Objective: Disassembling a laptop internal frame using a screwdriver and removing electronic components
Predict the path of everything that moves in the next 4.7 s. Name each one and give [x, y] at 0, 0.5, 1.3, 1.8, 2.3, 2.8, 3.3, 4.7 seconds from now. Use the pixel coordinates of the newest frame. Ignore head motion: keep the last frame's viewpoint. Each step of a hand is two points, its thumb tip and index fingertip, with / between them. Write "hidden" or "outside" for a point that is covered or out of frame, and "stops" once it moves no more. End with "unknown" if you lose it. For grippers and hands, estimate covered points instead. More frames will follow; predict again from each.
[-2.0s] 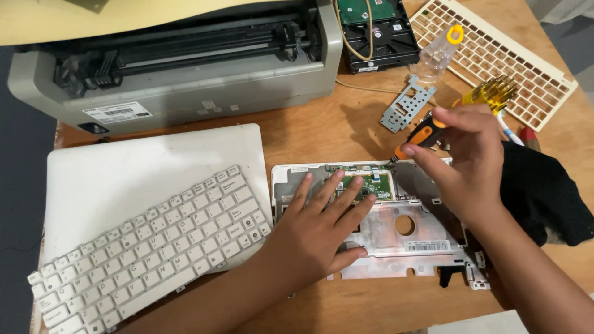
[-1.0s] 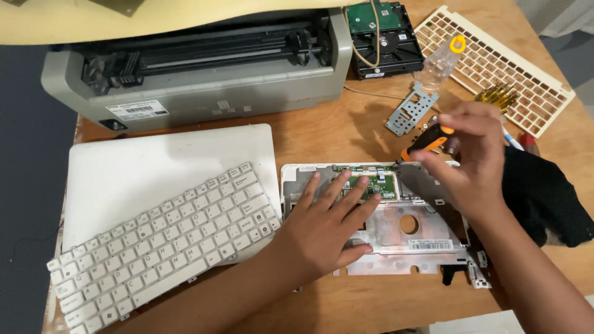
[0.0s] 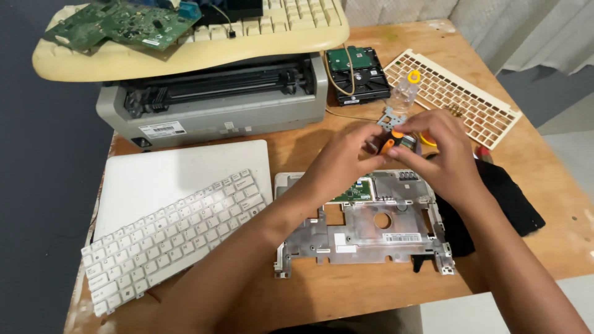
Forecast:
orange and black screwdriver: [390, 144] [386, 135] [388, 139] [388, 136] [381, 138] [392, 137] [391, 139] [469, 103]
left hand: [392, 160]/[390, 130] [390, 155]/[389, 129] [383, 159]/[385, 137] [376, 155]/[389, 132] [381, 160]/[371, 159] [383, 157]/[388, 145] [383, 163]/[382, 151] [350, 162]/[358, 168]
right hand: [389, 151]/[397, 128] [383, 137]/[388, 118] [384, 141]/[389, 118] [390, 138]/[385, 111] [383, 143]/[399, 121] [402, 138]/[396, 118] [384, 147]/[383, 113] [459, 107]/[491, 71]

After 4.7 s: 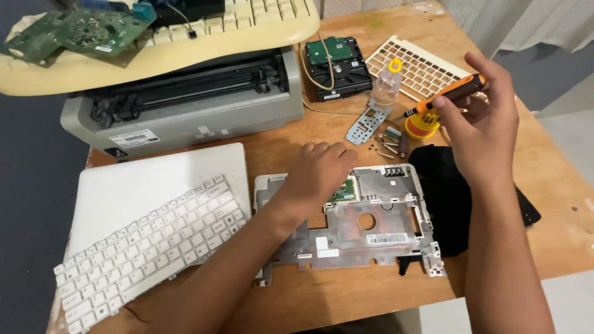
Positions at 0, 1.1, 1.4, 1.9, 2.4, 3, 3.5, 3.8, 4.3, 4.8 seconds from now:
orange and black screwdriver: [447, 95] [464, 87] [462, 90] [460, 91] stops
narrow green circuit board: hidden hidden hidden hidden hidden hidden hidden hidden [312, 156] [334, 129]
left hand: [331, 162]/[339, 169] [329, 178]/[344, 182] [336, 166]/[349, 167] [349, 175]/[346, 175] [341, 166]/[342, 172] [359, 177]/[351, 163] [363, 169]/[360, 156] [354, 165]/[361, 161] [350, 149]/[356, 159] [350, 147]/[370, 142]
right hand: [438, 99]/[468, 59] [459, 89]/[493, 56] [455, 90]/[491, 58] [454, 92]/[485, 60] [452, 92]/[482, 60] stops

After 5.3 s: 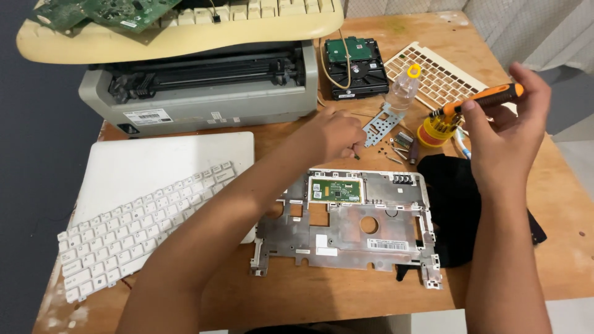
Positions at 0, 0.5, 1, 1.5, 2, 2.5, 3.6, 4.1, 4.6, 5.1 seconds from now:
orange and black screwdriver: [479, 100] [428, 129] [412, 136] [408, 134] [428, 128] [444, 125] [421, 138] [425, 132] [480, 120] [497, 127]
narrow green circuit board: [355, 153] [375, 130] [367, 139] [365, 145] [385, 142] [394, 129] [378, 115] [379, 122] stops
left hand: [350, 154]/[353, 155] [381, 131]/[384, 124] [379, 129]/[382, 124] [382, 130]/[386, 126] [395, 147]/[402, 125] [384, 132]/[398, 118] [377, 122]/[382, 102] [382, 119]/[386, 103] [385, 110]/[384, 105] [301, 207]/[323, 171]
right hand: [470, 103]/[511, 71] [396, 129]/[404, 115] [387, 127]/[387, 120] [392, 123]/[392, 120] [410, 126]/[409, 115] [408, 122]/[422, 110] [400, 142]/[400, 135] [405, 130]/[409, 118] [461, 106]/[476, 85] [479, 100]/[490, 83]

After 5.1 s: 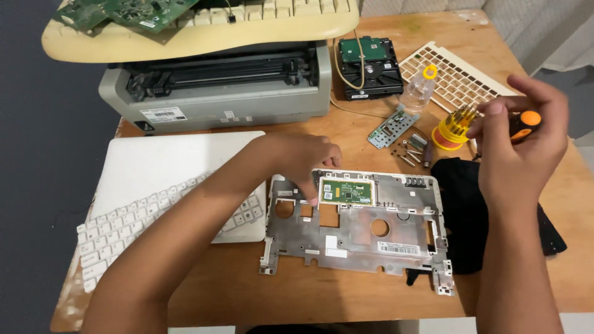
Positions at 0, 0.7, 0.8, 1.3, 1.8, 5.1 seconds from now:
orange and black screwdriver: [518, 130] [527, 140] [533, 140] [553, 132] [461, 140] [483, 152]
silver laptop internal frame: [356, 224] [360, 222] [364, 220] [406, 56] [367, 67] [419, 58]
white laptop keyboard: [167, 227] [167, 227] [167, 227] [167, 227] [167, 227] [193, 167]
left hand: [313, 206]/[335, 170] [303, 213]/[328, 166] [308, 202]/[329, 165] [314, 101]/[318, 69] [327, 90]/[330, 72] [117, 209]/[113, 213]
right hand: [499, 101]/[513, 83] [551, 101]/[552, 86] [571, 107]/[547, 129] outside [429, 141]/[439, 132] [509, 120]/[500, 111]

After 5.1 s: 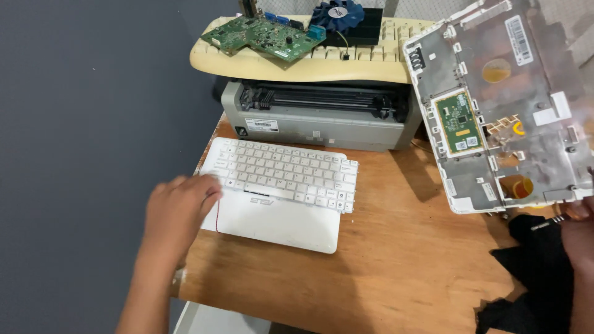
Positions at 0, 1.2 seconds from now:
orange and black screwdriver: [568, 216] [444, 244]
silver laptop internal frame: [506, 111] [372, 128]
white laptop keyboard: [280, 173] [292, 178]
left hand: [215, 196]/[213, 199] [376, 181]/[356, 206]
right hand: outside [434, 208]/[440, 174]

